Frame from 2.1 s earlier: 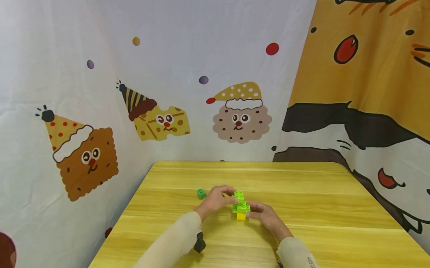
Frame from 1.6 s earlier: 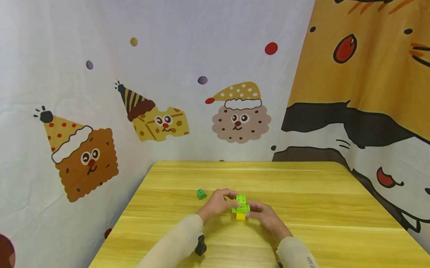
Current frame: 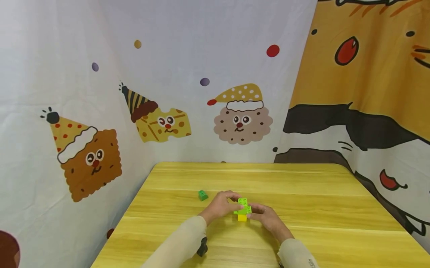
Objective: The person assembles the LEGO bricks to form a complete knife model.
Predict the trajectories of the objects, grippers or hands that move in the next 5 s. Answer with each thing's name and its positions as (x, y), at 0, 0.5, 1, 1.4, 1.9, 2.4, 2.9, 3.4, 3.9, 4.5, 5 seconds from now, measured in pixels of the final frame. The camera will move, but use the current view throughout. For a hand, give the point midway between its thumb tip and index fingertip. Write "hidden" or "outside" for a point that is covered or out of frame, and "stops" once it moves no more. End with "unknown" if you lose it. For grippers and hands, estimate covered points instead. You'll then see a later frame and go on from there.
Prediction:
left hand: (245, 204) (245, 205) (245, 204) (245, 203) (244, 204) (238, 199) (230, 194) (223, 194) (218, 200) (218, 203) (219, 206)

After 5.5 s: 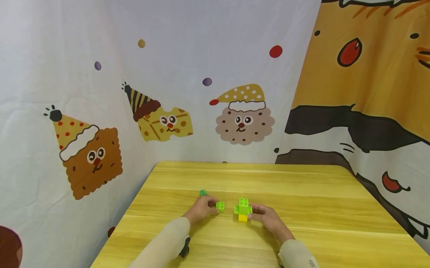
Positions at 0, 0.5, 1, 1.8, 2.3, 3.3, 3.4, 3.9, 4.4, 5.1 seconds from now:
lime green square brick: (220, 205) (222, 205) (223, 200) (224, 192) (227, 188) (238, 191) (239, 191) (242, 196) (244, 199) (244, 199)
left hand: (220, 208) (221, 207) (223, 203) (225, 193) (228, 189) (239, 192) (239, 193) (242, 196) (244, 199) (245, 199)

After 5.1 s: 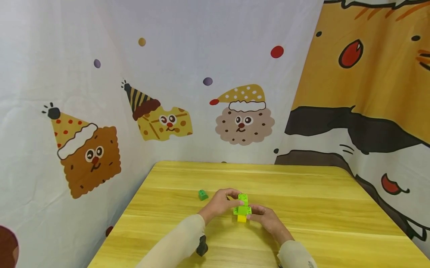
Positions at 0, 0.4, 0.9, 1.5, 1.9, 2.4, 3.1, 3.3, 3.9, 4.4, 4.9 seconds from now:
left hand: (245, 200) (246, 200) (246, 201) (246, 200) (247, 200) (247, 201) (245, 200) (244, 200) (244, 201) (243, 200) (234, 194)

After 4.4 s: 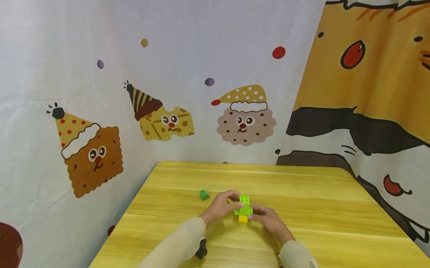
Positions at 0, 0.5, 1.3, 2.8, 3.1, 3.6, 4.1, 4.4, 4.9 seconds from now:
dark green sloped brick: (204, 195) (204, 195) (204, 195) (205, 195) (204, 195) (205, 194) (210, 189) (214, 187) (223, 187)
left hand: (244, 200) (236, 194) (212, 184) (205, 194) (205, 195) (206, 193) (210, 189) (214, 187) (224, 186)

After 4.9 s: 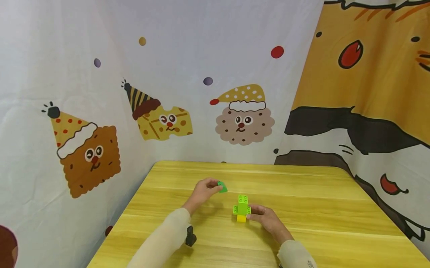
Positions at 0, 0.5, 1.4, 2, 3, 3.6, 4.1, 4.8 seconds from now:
dark green sloped brick: (222, 187) (230, 186) (242, 193) stops
left hand: (222, 186) (230, 186) (243, 193) (245, 195) stops

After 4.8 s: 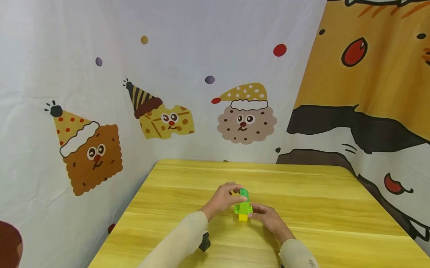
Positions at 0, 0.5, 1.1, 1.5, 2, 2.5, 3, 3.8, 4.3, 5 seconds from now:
dark green sloped brick: (245, 194) (245, 195) (245, 194) (244, 195) (244, 195) (244, 195) (243, 191) (241, 188) (239, 186) (237, 193)
left hand: (249, 196) (248, 196) (247, 196) (245, 195) (245, 194) (244, 195) (243, 191) (241, 191) (239, 191) (236, 198)

